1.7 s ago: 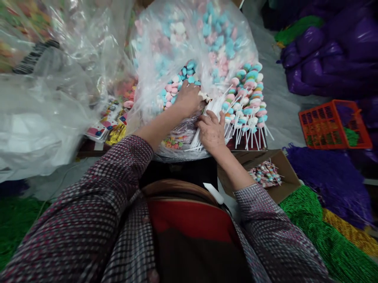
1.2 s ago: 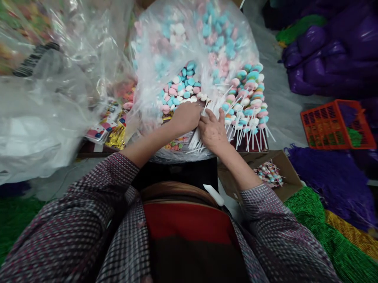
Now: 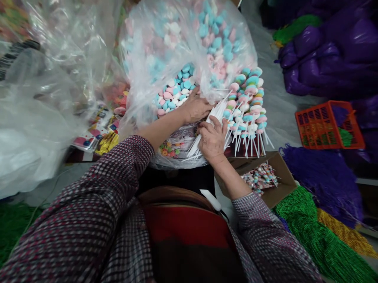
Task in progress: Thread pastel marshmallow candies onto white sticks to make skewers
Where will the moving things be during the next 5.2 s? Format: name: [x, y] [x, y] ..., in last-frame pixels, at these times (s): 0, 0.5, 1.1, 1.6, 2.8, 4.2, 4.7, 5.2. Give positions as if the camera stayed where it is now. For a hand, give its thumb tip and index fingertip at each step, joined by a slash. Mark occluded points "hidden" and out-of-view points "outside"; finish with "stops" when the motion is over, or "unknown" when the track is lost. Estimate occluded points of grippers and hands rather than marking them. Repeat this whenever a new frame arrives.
bundle of white sticks: [211, 118] [213, 117] [213, 117] [215, 116] [216, 117] [202, 127] [208, 124] [203, 120]
left hand: [209, 110]/[217, 107] [209, 112]/[212, 111] [201, 115]/[204, 116] [210, 111]/[220, 104] [189, 105]/[197, 102] [193, 125]/[191, 123] [196, 129]/[195, 124] [191, 123]/[190, 122]
right hand: [203, 132]/[195, 133] [202, 132]/[195, 134] [203, 132]/[196, 134] [204, 132]/[198, 134] [203, 130]/[196, 134] [201, 128]/[191, 122] [201, 140]/[200, 128] [189, 140]/[189, 124]

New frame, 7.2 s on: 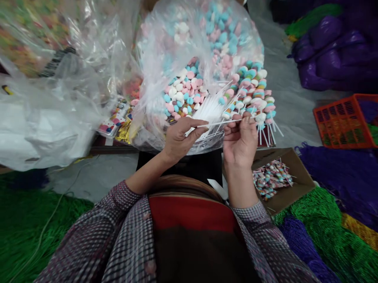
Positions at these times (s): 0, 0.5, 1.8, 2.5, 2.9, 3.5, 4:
white skewer stick: [220, 123] [217, 133] [213, 131] [209, 132] [210, 135] [203, 145] [204, 149]
blue marshmallow: hidden hidden [191, 102] [197, 117] [192, 116] [191, 116] [192, 121]
left hand: [205, 127]/[206, 125] [206, 140]/[208, 142] [188, 100]/[190, 99] [200, 114]/[195, 113] [194, 112]/[191, 118] [193, 113]/[189, 117] [195, 120]/[191, 122]
right hand: [244, 115]/[241, 114] [248, 113]/[242, 110] [204, 108]/[201, 109] [197, 108]/[199, 117] [203, 117]/[196, 114] [194, 130]/[188, 125] [196, 133]/[188, 130]

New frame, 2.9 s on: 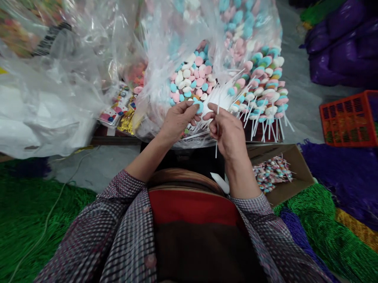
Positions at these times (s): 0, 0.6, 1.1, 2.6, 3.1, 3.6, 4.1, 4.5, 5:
white skewer stick: [217, 127] [209, 138] [210, 142] [214, 132] [214, 129] [209, 129] [203, 128] [203, 131] [205, 137]
blue marshmallow: [198, 107] [198, 106] [200, 112] [212, 124] [214, 123] [207, 123] [200, 121] [201, 125] [203, 131]
orange gummy ring: hidden hidden hidden hidden hidden hidden [188, 97] [188, 104] [179, 111]
left hand: [201, 102]/[198, 109] [200, 103]/[196, 108] [203, 111]/[198, 113] [202, 119]/[207, 117] [195, 113]/[190, 114] [188, 107]/[188, 109] [189, 91]/[189, 97] [189, 101]/[188, 106] [181, 104]/[180, 111]
right hand: [212, 108]/[203, 105] [201, 121]/[195, 116] [203, 124]/[194, 122] [211, 128]/[206, 135] [212, 127]/[206, 131] [207, 127]/[201, 134] [200, 126]/[194, 132] [201, 129]/[196, 135] [202, 136]/[196, 142]

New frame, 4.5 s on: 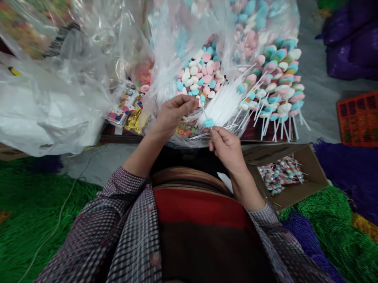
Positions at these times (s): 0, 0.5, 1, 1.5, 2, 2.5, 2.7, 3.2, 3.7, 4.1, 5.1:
white skewer stick: [211, 130] [213, 136] [208, 139] [208, 142] [219, 133] [213, 132] [211, 133] [216, 138] [227, 112] [204, 101] [210, 103]
blue marshmallow: [209, 123] [210, 130] [204, 134] [205, 137] [218, 128] [212, 128] [210, 129] [215, 133] [225, 105] [201, 95] [209, 96]
orange gummy ring: [196, 102] [186, 109] [192, 109] [203, 132] [218, 122] [210, 122] [207, 123] [214, 129] [224, 101] [197, 92] [209, 89]
red gummy ring: hidden hidden hidden hidden hidden [198, 101] [200, 101] [213, 125] [225, 97] [195, 90] [209, 85]
blue and white marshmallow: hidden hidden hidden hidden hidden hidden hidden hidden hidden [190, 99] [198, 104]
left hand: [196, 98]/[195, 104] [188, 102]/[186, 109] [197, 102]/[193, 111] [210, 127]/[203, 114] [201, 104]/[196, 107] [201, 94]/[200, 99] [204, 98]/[203, 101] [218, 127]/[210, 129] [188, 98]/[193, 99] [188, 97]/[185, 98] [200, 104]/[200, 104]
right hand: [209, 128]/[203, 134] [210, 136]/[203, 141] [207, 141]/[201, 146] [206, 142]/[202, 149] [218, 131]/[212, 139] [213, 131]/[206, 139] [209, 131]/[205, 141] [211, 134]/[208, 144] [219, 109]/[216, 115] [202, 102]/[200, 103] [204, 100]/[199, 104]

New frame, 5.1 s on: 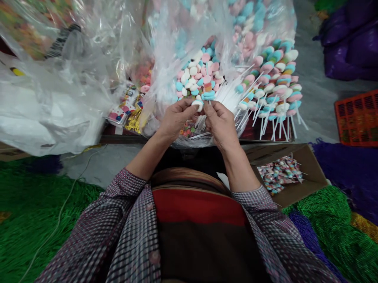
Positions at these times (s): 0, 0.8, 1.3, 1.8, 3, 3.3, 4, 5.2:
white skewer stick: [209, 103] [209, 132] [210, 131] [229, 121] [209, 130] [209, 131] [209, 128] [208, 131]
blue marshmallow: [209, 96] [207, 126] [208, 124] [230, 114] [206, 124] [207, 125] [208, 122] [205, 126]
orange gummy ring: [208, 90] [205, 122] [206, 120] [232, 109] [205, 120] [205, 120] [208, 117] [204, 122]
red gummy ring: [208, 86] [203, 118] [205, 117] [233, 106] [203, 117] [204, 117] [208, 114] [203, 119]
blue and white marshmallow: [198, 105] [196, 102] [202, 112] [234, 100] [202, 111] [203, 112] [208, 108] [202, 114]
green gummy ring: hidden hidden hidden hidden [197, 98] [198, 99] [206, 101] [200, 108]
yellow gummy ring: hidden hidden hidden hidden [191, 95] [193, 96] [192, 97] [199, 104]
left hand: [200, 105]/[199, 105] [195, 101]/[197, 98] [201, 115]/[207, 108] [193, 97]/[197, 95] [191, 95]/[196, 90] [195, 95]/[197, 91] [193, 99]/[197, 95] [200, 103]/[203, 106]
right hand: [203, 100]/[198, 105] [207, 132]/[199, 137] [206, 125]/[200, 135] [226, 120]/[221, 124] [205, 129]/[200, 135] [206, 130]/[200, 135] [206, 126]/[201, 130] [205, 130]/[202, 137]

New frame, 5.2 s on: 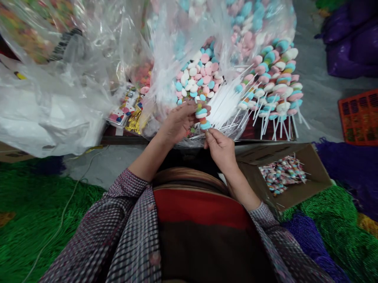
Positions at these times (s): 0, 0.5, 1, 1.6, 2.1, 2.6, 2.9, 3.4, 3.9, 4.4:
white skewer stick: [207, 131] [219, 132] [236, 127] [229, 129] [231, 125] [216, 102] [215, 103] [218, 108] [214, 134] [215, 138]
blue marshmallow: [205, 126] [219, 126] [237, 122] [230, 124] [231, 118] [215, 95] [214, 97] [218, 101] [212, 129] [212, 131]
orange gummy ring: [203, 122] [219, 122] [238, 117] [231, 119] [231, 113] [215, 90] [214, 91] [218, 95] [210, 123] [210, 126]
red gummy ring: [203, 119] [219, 120] [239, 114] [231, 116] [231, 111] [215, 86] [214, 88] [218, 92] [209, 121] [210, 124]
blue and white marshmallow: [201, 114] [219, 115] [242, 108] [233, 110] [232, 104] [216, 80] [214, 80] [219, 85] [207, 115] [209, 119]
green gummy ring: [200, 108] [219, 111] [243, 102] [233, 104] [231, 99] [215, 73] [212, 74] [219, 79] [205, 111] [206, 115]
yellow gummy ring: [198, 105] [219, 109] [243, 99] [233, 101] [230, 95] [214, 70] [212, 71] [219, 75] [204, 109] [205, 112]
white and blue marshmallow: hidden hidden hidden hidden [201, 97] [200, 99] [206, 104] [207, 107] [198, 99] [201, 105]
left hand: [200, 103]/[202, 106] [212, 105]/[218, 106] [190, 91]/[193, 93] [196, 100]/[199, 101] [196, 97]/[200, 97] [199, 98]/[197, 101] [206, 105]/[203, 105] [210, 111]/[207, 108] [198, 98]/[198, 98] [200, 110]/[202, 104]
right hand: [205, 130]/[202, 137] [216, 125]/[216, 133] [235, 123]/[233, 133] [227, 125]/[227, 134] [227, 120]/[227, 128] [206, 99]/[208, 107] [208, 99]/[208, 111] [211, 105]/[211, 113] [213, 135]/[204, 140] [213, 136]/[205, 142]

